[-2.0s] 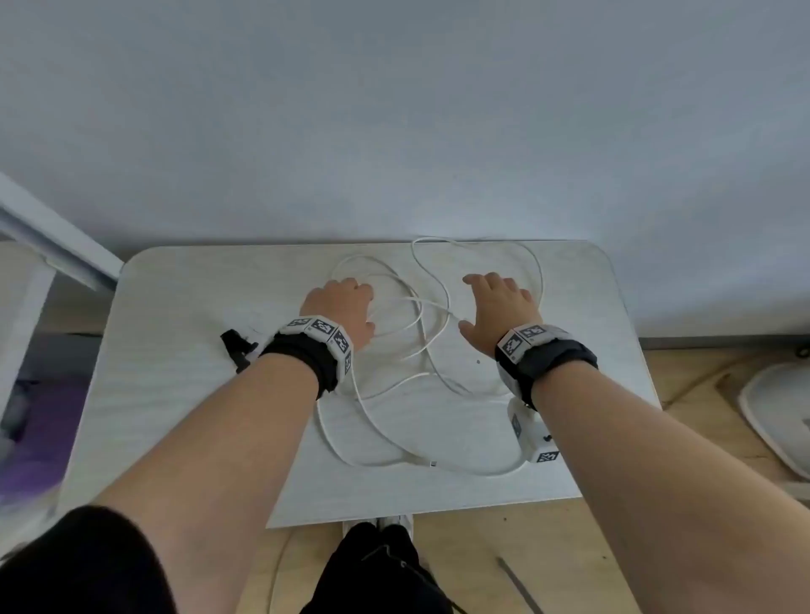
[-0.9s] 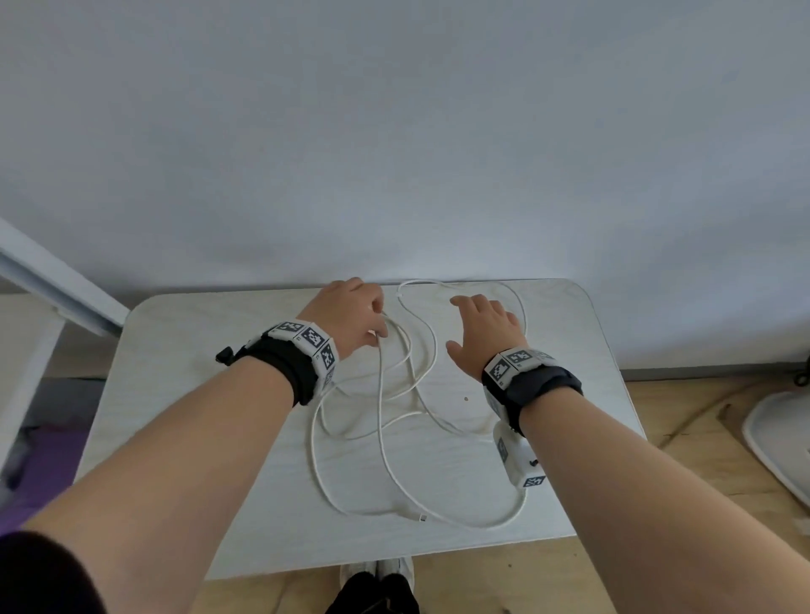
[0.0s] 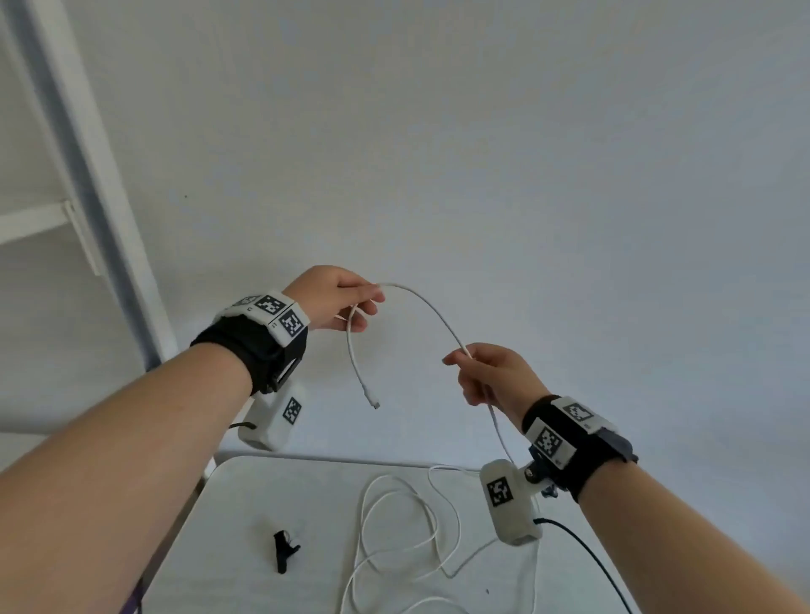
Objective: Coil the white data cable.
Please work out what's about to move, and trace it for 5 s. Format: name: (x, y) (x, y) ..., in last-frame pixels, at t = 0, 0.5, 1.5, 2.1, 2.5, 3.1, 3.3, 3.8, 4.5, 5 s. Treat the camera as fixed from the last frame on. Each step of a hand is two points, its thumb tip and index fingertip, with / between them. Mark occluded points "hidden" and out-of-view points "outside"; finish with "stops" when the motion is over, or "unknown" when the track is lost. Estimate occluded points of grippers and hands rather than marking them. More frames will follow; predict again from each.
white data cable: (458, 342) (452, 263) (401, 363) (405, 316) (400, 331) (377, 258) (359, 280) (355, 340) (390, 349) (420, 320)
left hand: (379, 288)/(382, 301) (376, 281)/(381, 302) (386, 255)/(396, 264) (412, 298)/(422, 311) (377, 318)/(384, 346) (284, 204)/(303, 218) (301, 216)/(323, 230) (375, 276)/(385, 296) (405, 305)/(401, 339) (357, 251)/(360, 280)
right hand: (457, 353)/(446, 365) (491, 270)/(491, 286) (438, 366)/(434, 375) (402, 318)/(409, 324) (445, 323)/(464, 324) (496, 362)/(498, 373) (467, 367)/(477, 381) (393, 362)/(403, 372) (400, 332)/(430, 294) (472, 318)/(481, 336)

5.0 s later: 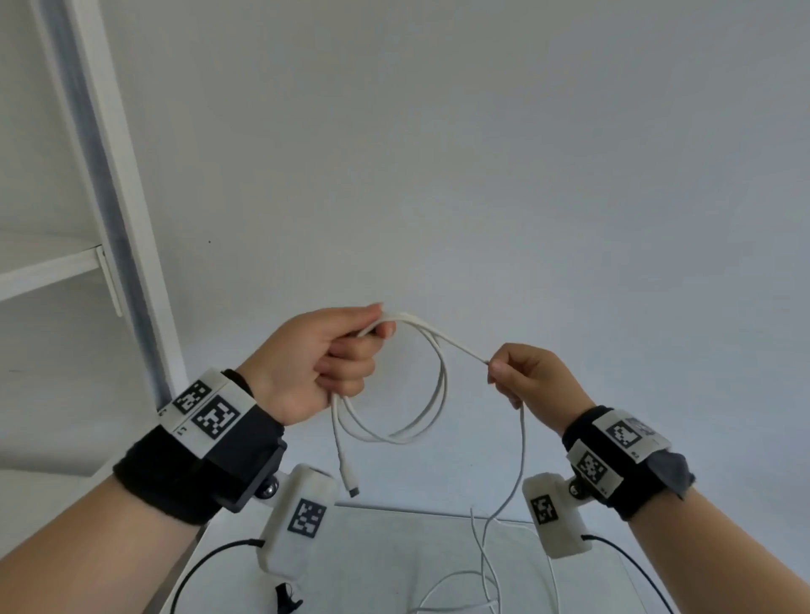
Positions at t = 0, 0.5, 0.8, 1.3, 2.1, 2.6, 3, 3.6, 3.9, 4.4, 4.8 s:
white data cable: (437, 373) (394, 310) (371, 324) (384, 387) (427, 379) (392, 355) (414, 378) (392, 351) (376, 327) (382, 350) (400, 382)
left hand: (377, 306)/(380, 335) (301, 236)/(310, 254) (324, 263)/(338, 283) (395, 323)/(401, 348) (423, 326)/(415, 362) (360, 301)/(359, 331) (386, 342)/(391, 379) (351, 296)/(363, 308) (319, 268)/(333, 281) (369, 304)/(381, 324) (414, 342)/(409, 366)
right hand: (485, 366)/(494, 385) (495, 421)/(498, 430) (480, 424)/(486, 435) (427, 414)/(433, 421) (424, 344)/(434, 349) (507, 420)/(518, 430) (525, 343)/(521, 358) (434, 429)/(433, 450) (455, 477)/(455, 482) (454, 430)/(457, 440) (410, 389)/(410, 395)

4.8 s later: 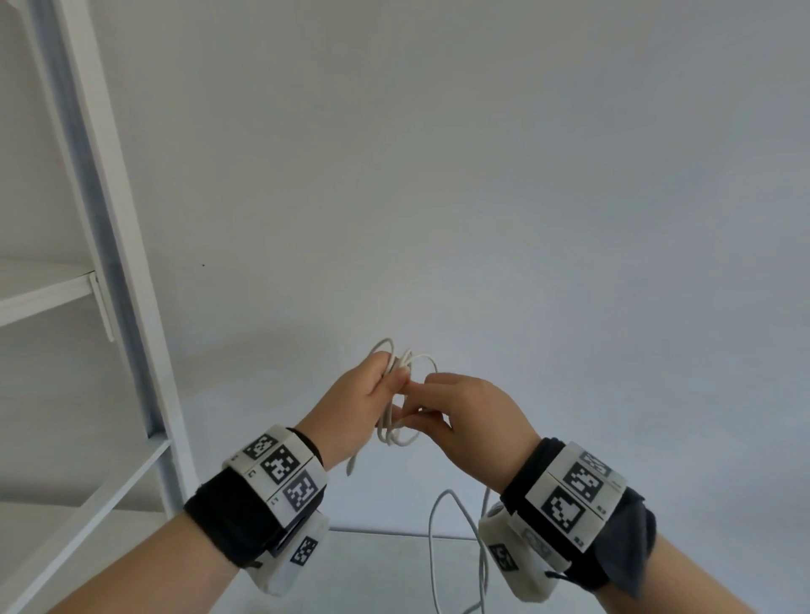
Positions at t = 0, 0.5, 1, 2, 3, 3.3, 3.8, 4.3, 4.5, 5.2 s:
white data cable: (392, 405) (404, 417) (407, 387) (399, 403) (402, 407) (412, 392) (413, 420) (360, 399) (383, 408) (355, 369)
left hand: (406, 364)/(402, 387) (408, 373)/(406, 411) (382, 354)/(381, 386) (375, 370)/(382, 401) (391, 352)/(405, 356) (429, 390)/(422, 399) (407, 396)/(391, 412) (345, 347)/(337, 371) (372, 353)/(365, 376) (336, 316)/(334, 344)
right hand: (403, 412)/(402, 418) (396, 410)/(413, 390) (481, 383)/(497, 388) (520, 406)/(525, 415) (437, 444)/(440, 450) (431, 446)/(420, 439) (486, 426)/(478, 415) (539, 492)/(526, 484) (449, 486)/(435, 467) (460, 480)/(459, 479)

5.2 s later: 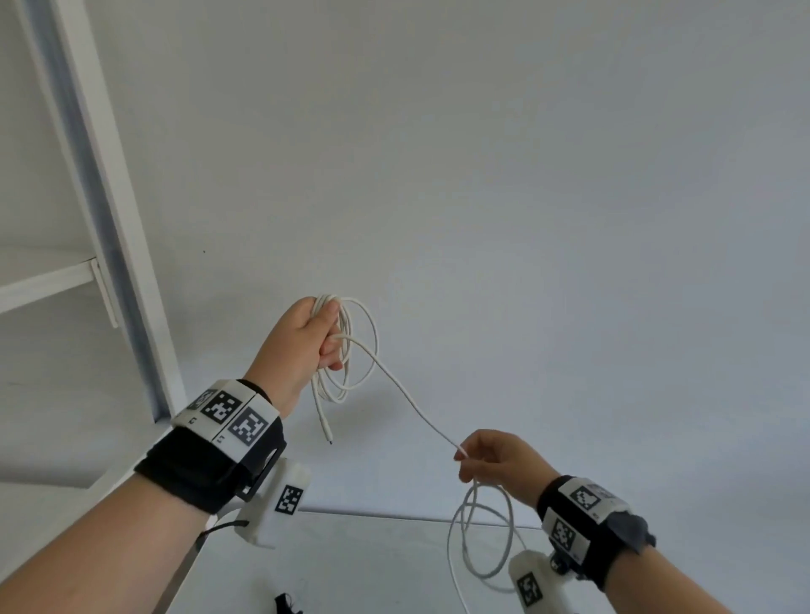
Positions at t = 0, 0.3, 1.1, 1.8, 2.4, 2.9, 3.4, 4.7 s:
white data cable: (354, 354) (390, 366) (391, 392) (375, 365) (389, 383) (371, 380) (357, 381) (370, 358)
left hand: (334, 300)/(332, 329) (367, 326)/(375, 368) (361, 321)/(370, 349) (393, 357)/(398, 335) (395, 378)/(407, 378) (367, 352)/(379, 350) (353, 355)/(363, 356) (362, 333)/(375, 327)
right hand: (460, 464)/(459, 464) (487, 390)/(477, 394) (433, 427)/(425, 438) (420, 475)/(395, 477) (441, 453)/(442, 446) (492, 430)/(490, 442) (506, 439)/(493, 431) (418, 454)/(414, 470)

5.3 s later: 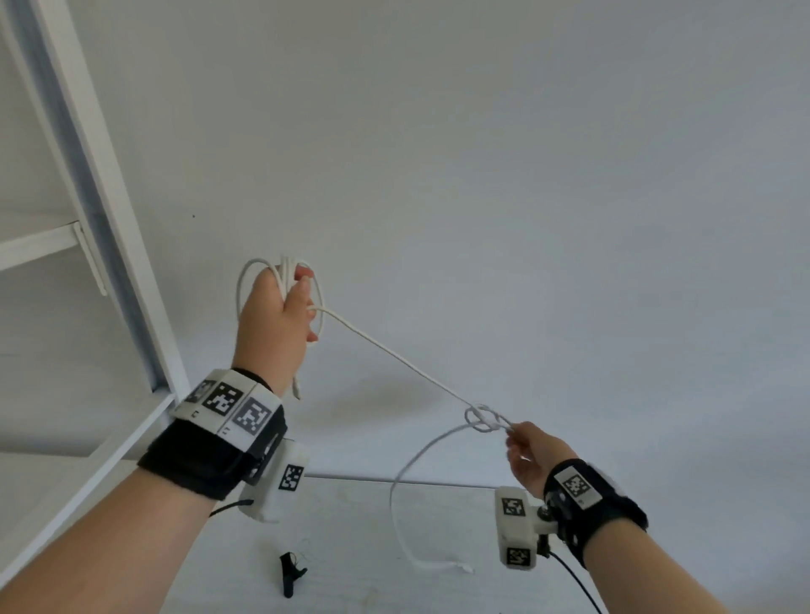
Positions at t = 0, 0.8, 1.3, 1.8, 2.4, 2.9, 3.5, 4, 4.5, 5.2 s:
white data cable: (316, 310) (314, 305) (347, 325) (378, 390) (361, 338) (323, 340) (395, 408) (397, 400) (342, 336) (398, 404)
left hand: (298, 271)/(305, 268) (306, 262)/(315, 270) (344, 284)/(355, 291) (381, 334)/(383, 373) (313, 283)/(318, 303) (330, 296)/(340, 307) (404, 361)/(409, 399) (371, 326)/(380, 370) (327, 282)/(333, 303) (416, 372)/(417, 400)
right hand: (509, 430)/(506, 437) (560, 441)/(567, 447) (386, 447)/(370, 448) (469, 321)/(477, 332) (429, 390)/(423, 407) (420, 439)/(416, 437) (412, 361)/(422, 333) (447, 362)/(457, 387) (458, 438)/(460, 442) (423, 391)/(415, 386)

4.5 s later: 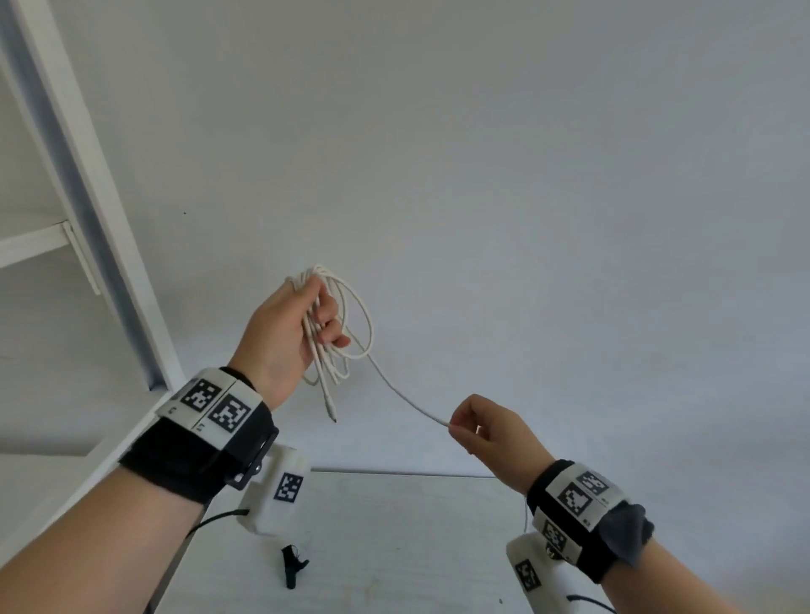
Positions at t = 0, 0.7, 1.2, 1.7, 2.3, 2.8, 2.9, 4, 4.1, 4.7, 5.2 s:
white data cable: (334, 329) (391, 395) (407, 430) (386, 372) (349, 345) (344, 363) (357, 374) (415, 445) (415, 444) (392, 388) (358, 378)
left hand: (317, 275)/(324, 296) (408, 363)/(411, 391) (419, 363)/(409, 411) (342, 294)/(345, 337) (321, 293)/(329, 311) (360, 333)/(371, 332) (374, 350)/(385, 346) (404, 376)/(411, 427) (394, 372)/(406, 419) (346, 322)/(373, 361) (349, 329)/(359, 350)
right hand: (453, 428)/(455, 431) (416, 382)/(408, 376) (414, 387)/(465, 365) (467, 385)/(466, 405) (449, 434)/(437, 426) (423, 434)/(386, 425) (419, 428)/(384, 424) (432, 380)/(452, 383) (440, 375)/(452, 381) (455, 408)/(436, 407) (446, 480)/(410, 435)

